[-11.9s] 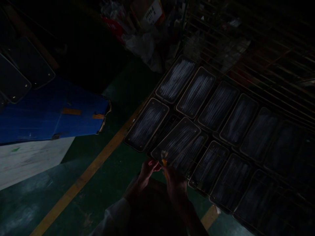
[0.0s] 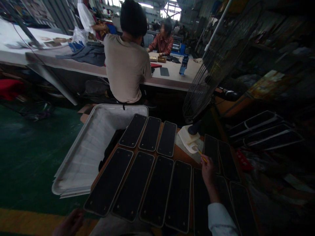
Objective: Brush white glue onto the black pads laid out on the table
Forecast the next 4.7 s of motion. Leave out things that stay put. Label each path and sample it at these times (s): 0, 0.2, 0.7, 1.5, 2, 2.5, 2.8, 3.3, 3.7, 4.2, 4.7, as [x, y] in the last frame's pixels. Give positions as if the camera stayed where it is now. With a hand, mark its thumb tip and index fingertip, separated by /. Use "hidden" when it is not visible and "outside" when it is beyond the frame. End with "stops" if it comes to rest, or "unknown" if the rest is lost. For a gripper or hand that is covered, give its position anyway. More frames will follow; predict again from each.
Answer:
yellow-handled glue brush: [203, 157] [199, 161] [182, 142] [175, 124] [173, 133] [171, 146] [172, 126] [169, 130] [166, 145] [167, 122] [162, 139]
left hand: [87, 212]/[84, 213] [113, 187]/[114, 186] [156, 152]/[160, 150] stops
right hand: [201, 158]/[201, 156] [197, 162]/[197, 159] [180, 142]/[181, 140] [174, 124]/[173, 123] [173, 134]/[173, 134] [173, 149]/[171, 148] [173, 127]/[172, 126] [169, 131]/[169, 131] [167, 147]/[166, 146] [167, 123]/[167, 123] [164, 141]/[162, 140]

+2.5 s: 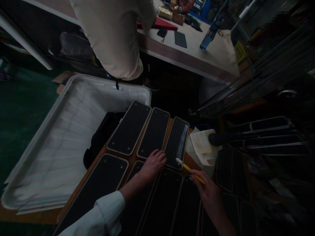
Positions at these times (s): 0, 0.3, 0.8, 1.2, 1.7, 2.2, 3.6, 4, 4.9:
yellow-handled glue brush: [190, 170] [192, 134] [185, 138] [182, 168] [184, 125] [177, 158] [164, 123] [156, 160] [152, 153]
left hand: [164, 164]/[167, 160] [165, 164]/[168, 160] [164, 164]/[167, 160] [165, 164]/[167, 161] [165, 165]/[166, 161] [164, 165]/[166, 162] [142, 157]/[145, 153] [142, 157]/[145, 153] [140, 156]/[143, 155]
right hand: [193, 177]/[189, 172] [193, 136]/[191, 133] [187, 141]/[184, 138] [185, 173]/[181, 168] [184, 127]/[182, 125] [180, 162]/[176, 158] [164, 126]/[162, 123] [157, 164]/[154, 161] [155, 156]/[151, 153]

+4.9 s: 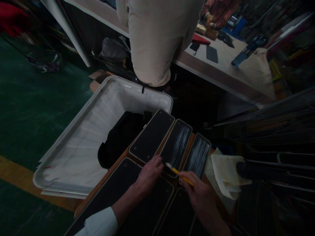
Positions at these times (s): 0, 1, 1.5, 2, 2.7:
yellow-handled glue brush: [179, 174] [180, 163] [182, 174] [185, 189] [172, 120]
right hand: [182, 178]/[177, 173] [182, 170]/[177, 164] unknown

